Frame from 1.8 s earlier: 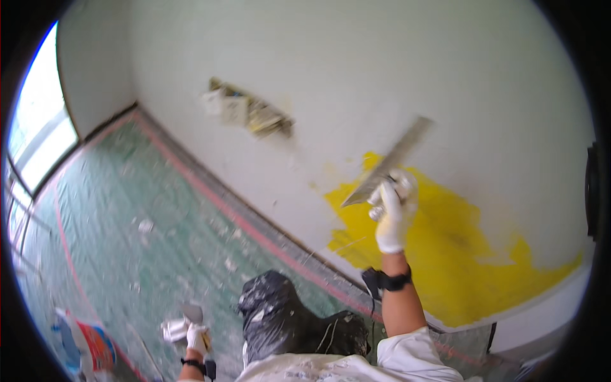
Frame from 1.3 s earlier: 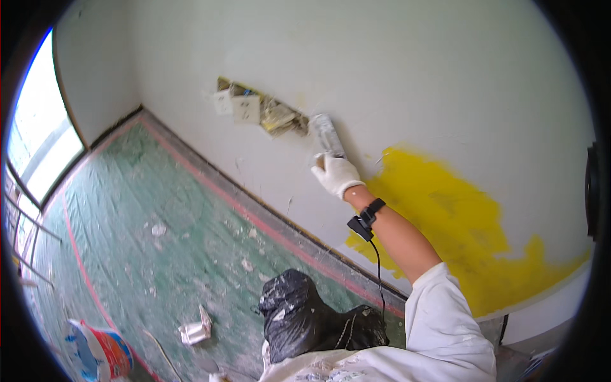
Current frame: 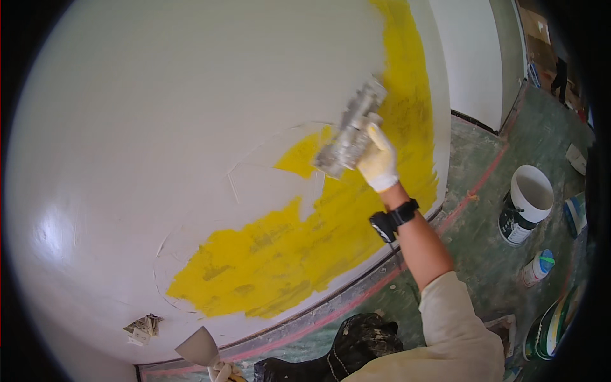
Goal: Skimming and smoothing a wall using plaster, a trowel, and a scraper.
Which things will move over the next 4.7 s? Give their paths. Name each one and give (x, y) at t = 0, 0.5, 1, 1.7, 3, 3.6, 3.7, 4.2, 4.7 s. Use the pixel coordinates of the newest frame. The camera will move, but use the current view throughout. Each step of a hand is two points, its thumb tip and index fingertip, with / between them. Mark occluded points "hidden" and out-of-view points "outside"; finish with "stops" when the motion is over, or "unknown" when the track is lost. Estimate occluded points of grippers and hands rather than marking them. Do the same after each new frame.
rectangular steel plastering trowel: (350, 129) (396, 140) (243, 185) (216, 316) (333, 314) hidden hidden hidden (578, 205)
wide scraper with yellow handle: (200, 350) (214, 338) outside outside (292, 339) (325, 308) (320, 310) (482, 154) (495, 91)
left hand: (226, 366)/(220, 363) (229, 356)/(231, 353) outside outside (279, 356)/(290, 357) (322, 349)/(324, 337) (314, 349)/(313, 340) (401, 98)/(397, 105) (509, 105)/(501, 107)
right hand: (370, 127)/(361, 121) (406, 141)/(406, 139) (257, 186)/(253, 173) (218, 323)/(221, 318) (348, 315)/(344, 312) (465, 358)/(464, 350) (483, 373)/(482, 360) (558, 199)/(545, 204) (584, 199)/(583, 205)

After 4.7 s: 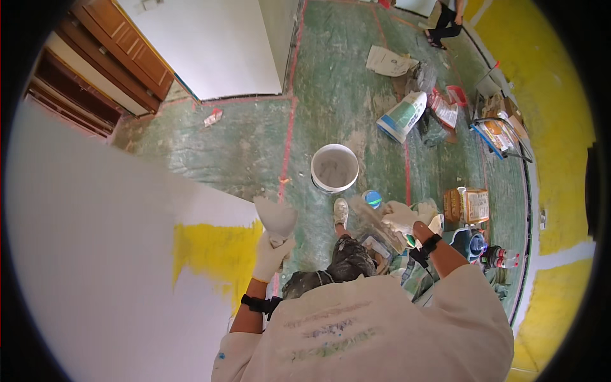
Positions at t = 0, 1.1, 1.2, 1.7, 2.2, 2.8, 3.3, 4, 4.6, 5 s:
rectangular steel plastering trowel: (378, 224) (333, 195) (342, 198) (336, 182) (347, 170) (348, 194) (342, 184) (346, 138) (317, 149) (259, 247)
wide scraper with yellow handle: (276, 220) (304, 186) (308, 185) (306, 180) (326, 175) (300, 191) (297, 184) (342, 166) (278, 174) (239, 272)
left hand: (294, 240)/(287, 241) (314, 189)/(310, 190) (316, 189)/(312, 190) (299, 186)/(296, 185) (312, 177)/(314, 175) (300, 193)/(299, 192) (295, 186)/(291, 188) (327, 174)/(323, 169) (298, 200)/(282, 190) (240, 292)/(218, 277)
right hand: (384, 219)/(384, 217) (326, 187)/(327, 193) (336, 190)/(340, 190) (351, 180)/(351, 179) (353, 166)/(353, 166) (341, 182)/(344, 182) (344, 185)/(347, 185) (356, 137)/(359, 137) (324, 137)/(318, 136) (279, 243)/(268, 242)

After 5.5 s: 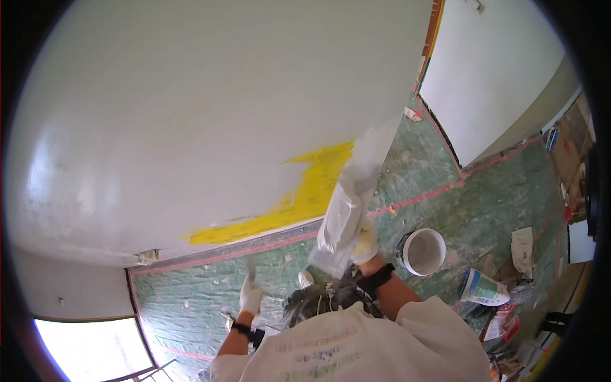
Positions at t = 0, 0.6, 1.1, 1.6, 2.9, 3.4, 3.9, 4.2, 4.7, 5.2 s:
rectangular steel plastering trowel: (342, 220) (245, 182) (351, 170) (267, 229) (391, 128) (333, 175) (406, 162) (346, 172) (371, 182) (387, 175)
wide scraper with yellow handle: (251, 270) (210, 332) (217, 338) (225, 296) (260, 272) (281, 270) (285, 250) (306, 237) (297, 238) (301, 239)
left hand: (259, 289)/(251, 269) (226, 341)/(220, 335) (219, 334)/(217, 333) (222, 303)/(229, 311) (254, 281)/(262, 287) (274, 281)/(275, 290) (279, 256)/(285, 256) (299, 244)/(306, 242) (292, 247)/(296, 245) (299, 248)/(301, 247)
right hand: (351, 220)/(343, 210) (252, 200)/(257, 196) (349, 179)/(350, 181) (266, 235)/(267, 230) (381, 158)/(384, 155) (329, 204)/(334, 198) (401, 172)/(399, 171) (348, 187)/(347, 184) (375, 187)/(371, 181) (389, 182)/(387, 176)

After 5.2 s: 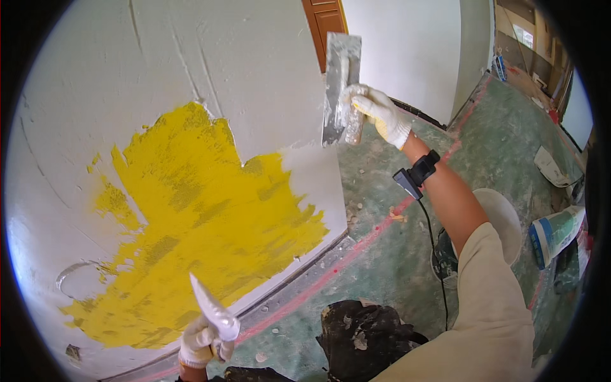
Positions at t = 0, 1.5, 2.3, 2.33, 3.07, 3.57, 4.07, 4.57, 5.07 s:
rectangular steel plastering trowel: (343, 89) (460, 265) (516, 244) (511, 246) (411, 220) (338, 258) (292, 154) (190, 105) (58, 295)
wide scraper with yellow handle: (214, 310) (243, 287) (393, 282) (399, 280) (310, 274) (314, 256) (223, 316) outside outside
left hand: (206, 333)/(227, 331) (260, 313)/(258, 317) (372, 309)/(374, 304) (374, 308)/(376, 304) (309, 317)/(312, 304) (296, 280)/(284, 242) (228, 339)/(226, 334) outside outside
right hand: (355, 97)/(345, 98) (457, 258)/(459, 261) (524, 238)/(516, 233) (520, 241)/(511, 233) (418, 228)/(405, 219) (362, 267)/(345, 260) (313, 158)/(298, 146) (203, 94)/(207, 86) (66, 306)/(62, 295)

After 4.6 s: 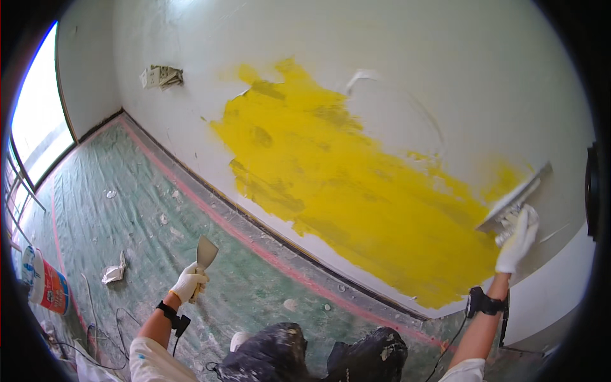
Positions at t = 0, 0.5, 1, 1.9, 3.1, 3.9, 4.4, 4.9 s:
rectangular steel plastering trowel: (514, 199) (285, 70) (237, 152) (408, 80) (479, 380) outside outside outside
wide scraper with yellow handle: (205, 256) (192, 267) (162, 331) (193, 241) outside (460, 277) (449, 285) (451, 300)
left hand: (208, 278)/(208, 271) (197, 292)/(197, 283) (176, 348)/(173, 345) (201, 271)/(198, 267) outside (448, 303)/(442, 291) (439, 311)/(430, 307) (440, 322)/(433, 314)
right hand: (525, 212)/(524, 206) (275, 83)/(290, 77) (234, 164)/(237, 157) (382, 111)/(390, 109) outside outside outside outside

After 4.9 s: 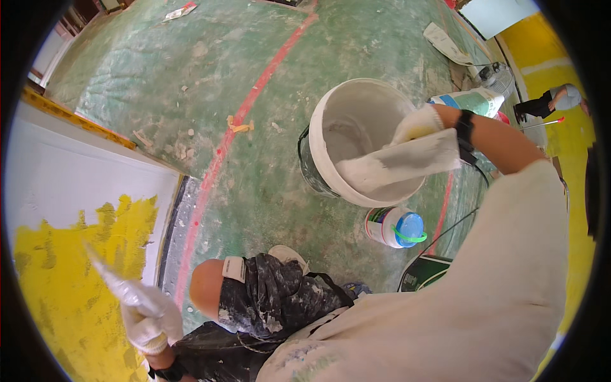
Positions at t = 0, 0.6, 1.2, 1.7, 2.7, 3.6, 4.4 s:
rectangular steel plastering trowel: (399, 160) (400, 146) (322, 197) (226, 242) hidden outside hidden
wide scraper with yellow handle: (115, 279) (347, 188) (218, 297) (185, 263) outside outside outside
left hand: (151, 321)/(146, 301) (326, 222)/(325, 214) (231, 347)/(226, 324) (178, 284)/(146, 259) outside outside outside
right hand: (391, 146)/(391, 157) (422, 179)/(419, 157) (341, 174)/(325, 163) (223, 259)/(199, 247) unknown

